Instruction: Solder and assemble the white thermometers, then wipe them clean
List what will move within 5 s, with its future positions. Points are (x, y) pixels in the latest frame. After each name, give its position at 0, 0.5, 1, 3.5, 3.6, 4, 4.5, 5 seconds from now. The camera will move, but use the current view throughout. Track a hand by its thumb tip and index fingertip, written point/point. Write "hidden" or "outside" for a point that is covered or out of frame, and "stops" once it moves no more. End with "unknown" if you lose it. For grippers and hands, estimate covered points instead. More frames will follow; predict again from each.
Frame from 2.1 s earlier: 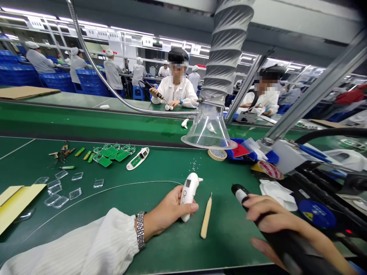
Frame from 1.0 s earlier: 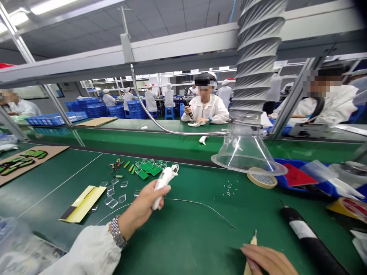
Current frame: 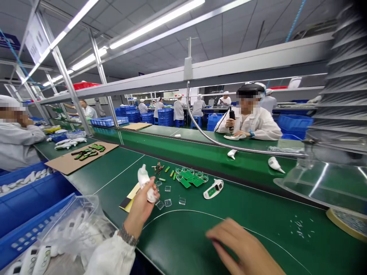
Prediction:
white ear thermometer: (146, 184) (157, 206) hidden (236, 210) (239, 223) (237, 219) (242, 221) (231, 210)
green AAA battery: (162, 180) hidden hidden hidden (249, 242) (236, 237) (229, 230) (223, 223)
green AAA battery: (167, 170) hidden hidden hidden hidden (264, 222) (247, 234) (240, 222)
left hand: (157, 181)/(156, 178) (164, 203)/(167, 203) unknown
right hand: (204, 225)/(195, 226) (158, 179)/(159, 177) (160, 170)/(162, 169) unknown

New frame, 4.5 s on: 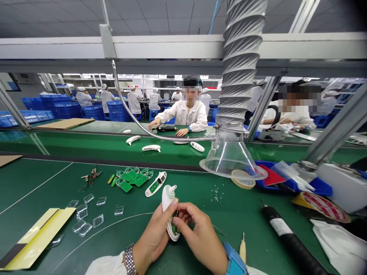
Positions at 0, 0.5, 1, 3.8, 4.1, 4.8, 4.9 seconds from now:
white ear thermometer: (170, 212) (162, 203) (164, 203) hidden outside (176, 210) (175, 209)
green AAA battery: (175, 222) (170, 212) (171, 212) hidden hidden hidden hidden
left hand: (178, 201)/(179, 201) (170, 198)/(167, 191) (169, 196)/(170, 189) unknown

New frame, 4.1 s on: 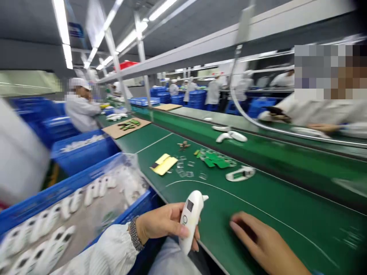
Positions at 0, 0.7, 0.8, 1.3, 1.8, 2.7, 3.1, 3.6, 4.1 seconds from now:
white ear thermometer: (191, 221) (282, 208) (280, 207) (274, 207) (275, 209) (278, 211) (275, 211) (272, 208) (274, 208)
left hand: (192, 238)/(199, 221) (302, 230)/(296, 215) (304, 228)/(290, 210) (301, 226)/(283, 210) (299, 230)/(284, 211) (299, 233)/(289, 215) (295, 231)/(286, 215) (295, 228)/(284, 212) (298, 228)/(284, 212)
right hand: (232, 225)/(235, 227) (295, 210)/(288, 210) (294, 212)/(288, 208) (284, 211)/(279, 211) (286, 211)/(281, 210) (294, 213)/(289, 220) (294, 211)/(294, 222) (308, 207)/(304, 218) (315, 208)/(311, 218)

